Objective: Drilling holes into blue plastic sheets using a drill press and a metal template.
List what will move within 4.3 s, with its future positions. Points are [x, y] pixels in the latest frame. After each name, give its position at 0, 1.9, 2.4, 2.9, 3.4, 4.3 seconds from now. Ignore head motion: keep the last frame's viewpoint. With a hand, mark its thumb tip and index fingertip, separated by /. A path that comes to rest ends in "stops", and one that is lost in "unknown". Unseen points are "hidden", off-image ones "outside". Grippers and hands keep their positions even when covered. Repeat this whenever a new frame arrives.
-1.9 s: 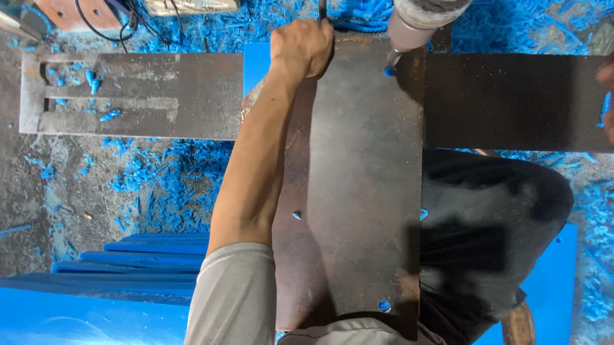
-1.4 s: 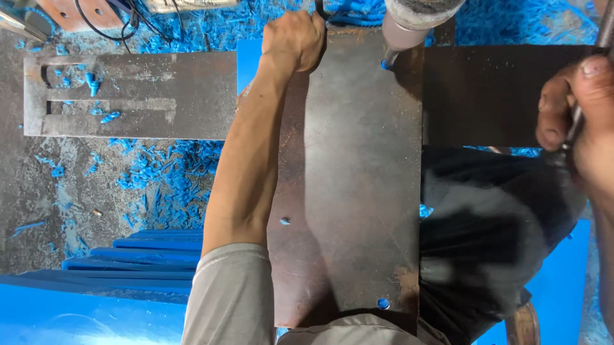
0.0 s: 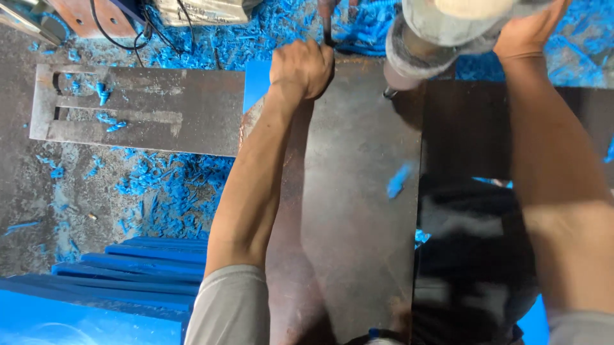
rusty metal template plate: [332, 203] [333, 196] [332, 202] [323, 204] [305, 207] [320, 204]
blue plastic sheet with drilled holes: [256, 79] [262, 77] [263, 80] [259, 80] [237, 79] [267, 54]
drill press feed lever: hidden hidden hidden hidden [566, 47] outside
left hand: [328, 49]/[313, 57] [323, 52]/[321, 55] [327, 59]/[326, 59] [326, 48]/[317, 59] [248, 237]/[217, 222] [256, 307]/[267, 289]

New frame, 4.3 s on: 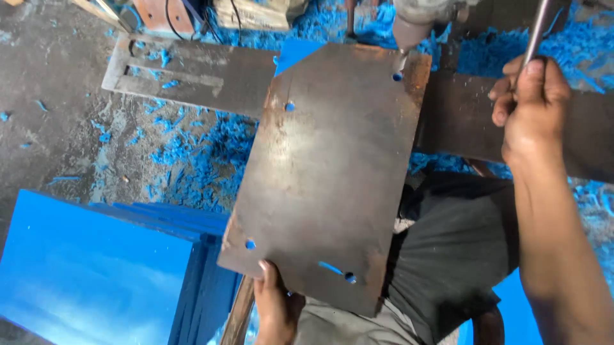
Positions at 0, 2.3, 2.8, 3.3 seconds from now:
rusty metal template plate: [324, 177] [364, 135] [364, 135] [358, 138]
blue plastic sheet with drilled holes: [293, 53] [455, 54] [457, 55] [451, 63]
left hand: [264, 258]/[272, 252] [348, 69]/[334, 68] [355, 71]/[341, 69] [354, 73]/[340, 73]

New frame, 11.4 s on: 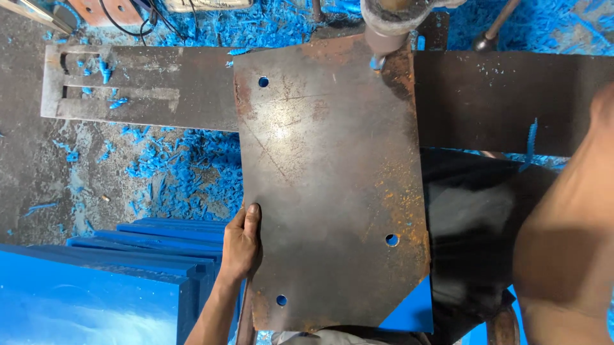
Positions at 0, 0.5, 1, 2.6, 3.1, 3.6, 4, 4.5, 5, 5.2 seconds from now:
rusty metal template plate: [334, 187] [342, 184] [342, 184] [339, 187] [347, 182] [308, 175] [316, 165] [356, 169] [440, 220] [429, 222]
blue plastic sheet with drilled holes: [413, 312] [417, 306] [414, 308] [426, 313] [437, 300] [421, 251] [428, 236] [497, 140] [589, 137] [574, 142]
left hand: [255, 205]/[262, 206] [294, 20]/[279, 24] [289, 29]/[276, 46] [276, 38]/[267, 58] [271, 44]/[264, 53] [193, 76]/[186, 69] [207, 57]/[202, 66] [223, 98]/[214, 114] [276, 202]/[268, 217] [274, 204]/[266, 198]

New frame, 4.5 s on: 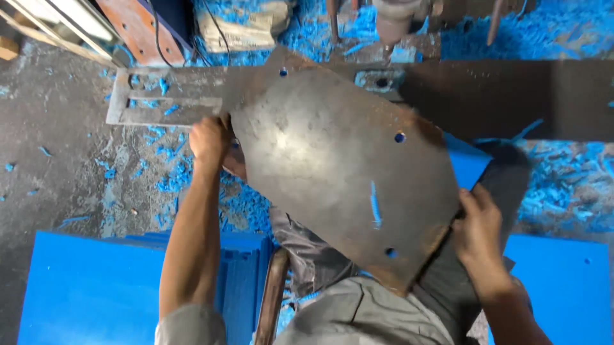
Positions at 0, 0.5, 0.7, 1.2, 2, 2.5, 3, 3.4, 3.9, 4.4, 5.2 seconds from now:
rusty metal template plate: [341, 168] [406, 200] [397, 202] [397, 219] [407, 222] [501, 258] outside [608, 172] outside stops
blue plastic sheet with drilled holes: [466, 161] [539, 154] [528, 158] [528, 177] [314, 213] [314, 213] [314, 213] [314, 213] [314, 213] [336, 175] [368, 180]
left hand: [228, 114]/[218, 129] [271, 198]/[263, 215] [269, 198]/[262, 196] [275, 189]/[270, 191] [261, 176]/[269, 196] [362, 223]/[359, 206] [553, 77]/[518, 80] [590, 33]/[563, 27] [604, 122]/[611, 93] [259, 176]/[244, 176] [265, 220]/[279, 217]
right hand: [462, 193]/[459, 183] [545, 196]/[551, 179] [533, 217]/[538, 209] [515, 245]/[520, 252] [553, 268]/[556, 269] outside outside outside outside [496, 235]/[512, 224] [600, 206]/[578, 183]

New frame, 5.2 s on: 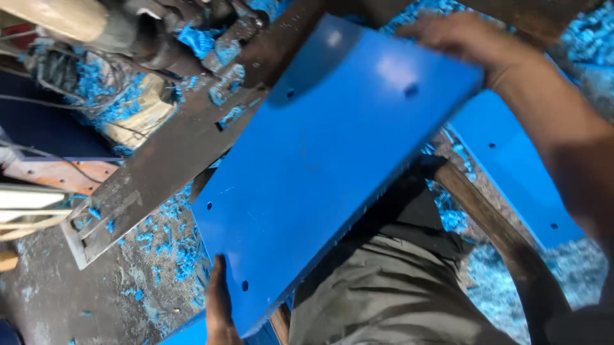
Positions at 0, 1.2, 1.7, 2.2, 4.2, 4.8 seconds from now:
blue plastic sheet with drilled holes: [321, 163] [467, 139] [580, 166] [515, 291] hidden hidden
plain blue plastic sheet: [187, 335] hidden hidden hidden outside outside
left hand: [220, 262]/[240, 250] [351, 63]/[370, 63] [608, 114]/[593, 90] [503, 194]/[498, 187] outside outside
right hand: [419, 60]/[406, 53] outside unknown

